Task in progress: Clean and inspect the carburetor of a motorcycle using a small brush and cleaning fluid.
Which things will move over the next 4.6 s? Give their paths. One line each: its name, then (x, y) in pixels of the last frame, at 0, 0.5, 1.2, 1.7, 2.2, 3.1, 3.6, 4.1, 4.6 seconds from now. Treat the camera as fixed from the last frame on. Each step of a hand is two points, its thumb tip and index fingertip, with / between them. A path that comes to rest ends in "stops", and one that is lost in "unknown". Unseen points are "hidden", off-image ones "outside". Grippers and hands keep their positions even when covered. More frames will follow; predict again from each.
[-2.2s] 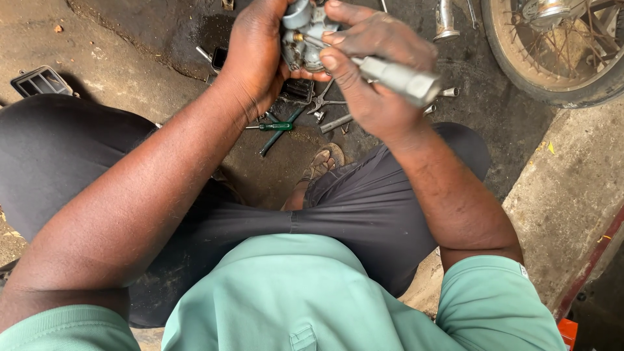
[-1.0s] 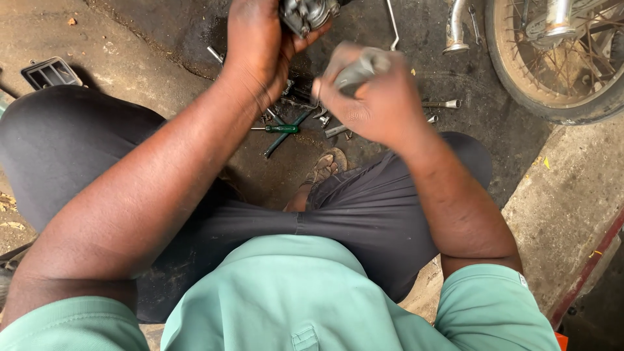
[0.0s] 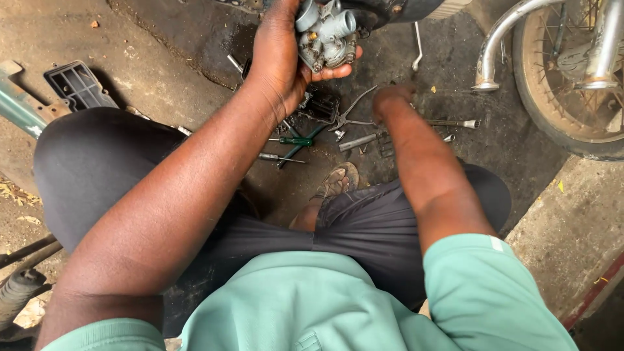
grey metal carburetor: (325, 37) (337, 51) (319, 54) (317, 49) (303, 40) (278, 56) (280, 54) (280, 53) (282, 43)
white plastic squeeze bottle: (393, 129) (382, 139) (485, 71) (471, 126) (445, 130) (386, 150) (395, 144) (405, 149) (413, 126)
left hand: outside/(335, 3) outside/(349, 19) (305, 12)/(322, 22) (299, 8)/(317, 20) (298, 13)/(296, 9) (276, 19)/(290, 34) (288, 26)/(274, 22) (273, 13)/(288, 37) (271, 10)/(294, 32)
right hand: (380, 123)/(386, 106) (365, 128)/(374, 126) (435, 50)/(460, 8) (380, 84)/(433, 37) (369, 90)/(414, 36) (318, 86)/(354, 37) (325, 81)/(362, 36) (326, 86)/(363, 41) (347, 65)/(378, 34)

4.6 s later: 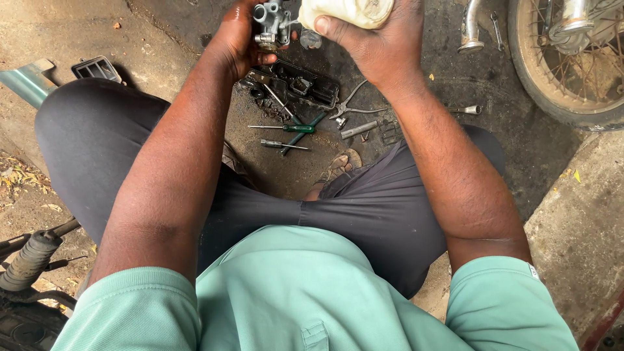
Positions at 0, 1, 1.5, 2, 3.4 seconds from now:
grey metal carburetor: (272, 24) (283, 26) (288, 23) (293, 21) (277, 25)
left hand: outside/(284, 15) (284, 10)/outside (290, 31)/(287, 13) (293, 36)/(291, 19) outside/(283, 5)
right hand: (323, 24)/outside (327, 20)/(344, 3) (336, 21)/(350, 1) unknown

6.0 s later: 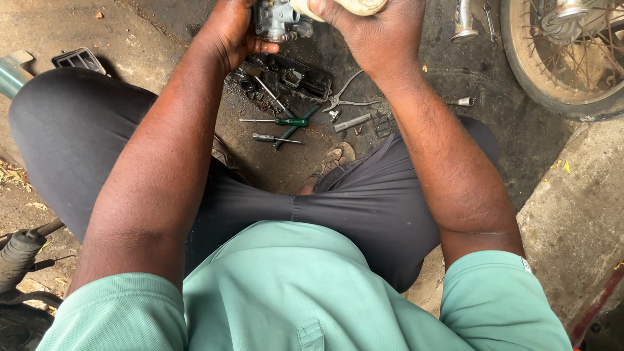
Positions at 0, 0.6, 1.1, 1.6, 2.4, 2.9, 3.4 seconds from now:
grey metal carburetor: (275, 20) (272, 23) (263, 34) (262, 28) (270, 29) (269, 32) (261, 21)
white plastic squeeze bottle: (339, 7) (335, 9) (309, 16) (312, 17) (326, 10) stops
left hand: outside outside outside/(277, 18) outside/(271, 22) outside/(273, 23) (272, 20)/(271, 12) outside/(260, 5)
right hand: (320, 8)/outside (312, 16)/outside (286, 32)/outside (289, 32)/(307, 2) (305, 16)/outside unknown

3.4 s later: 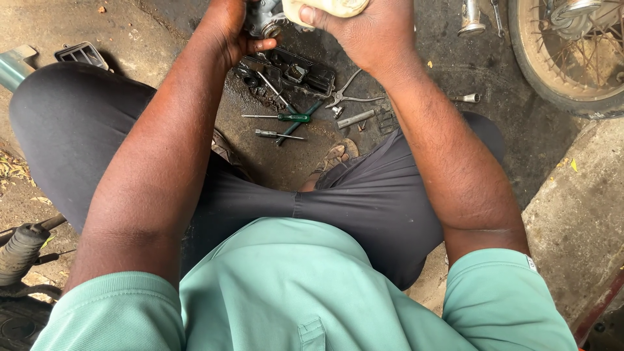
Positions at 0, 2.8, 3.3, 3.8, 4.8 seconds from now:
grey metal carburetor: (264, 18) (279, 17) (278, 16) (265, 26) (263, 17)
left hand: outside/(264, 1) (272, 28)/(273, 8) (282, 31)/(279, 6) outside/(268, 18) outside/(281, 14)

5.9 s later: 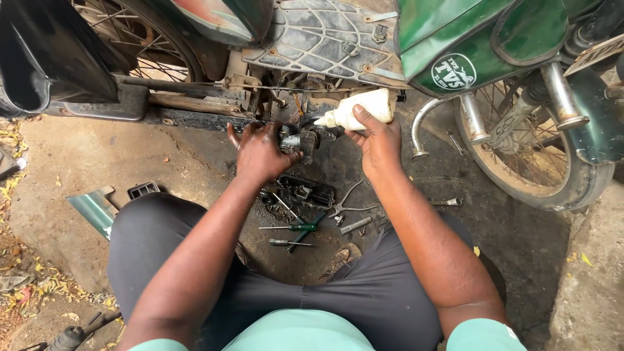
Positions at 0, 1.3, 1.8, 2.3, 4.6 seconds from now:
white plastic squeeze bottle: (361, 110) (365, 131) (349, 178) (349, 178) (383, 180)
right hand: (359, 109)/(368, 103) (377, 116)/(364, 118) (340, 159)/(342, 162) (354, 184)/(355, 175) (567, 179)/(571, 175)

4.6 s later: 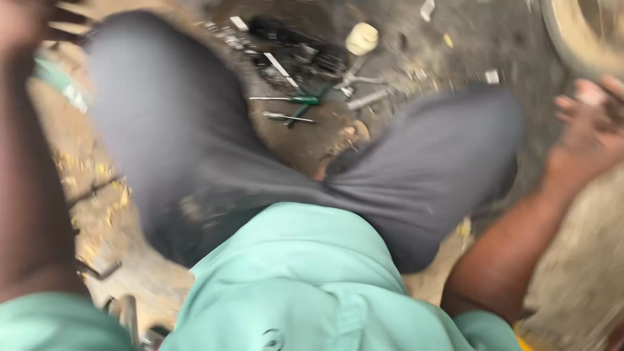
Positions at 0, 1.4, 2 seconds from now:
off-white cloth rag: hidden (136, 12) outside
right hand: (582, 88)/(595, 78) (113, 9)/outside outside

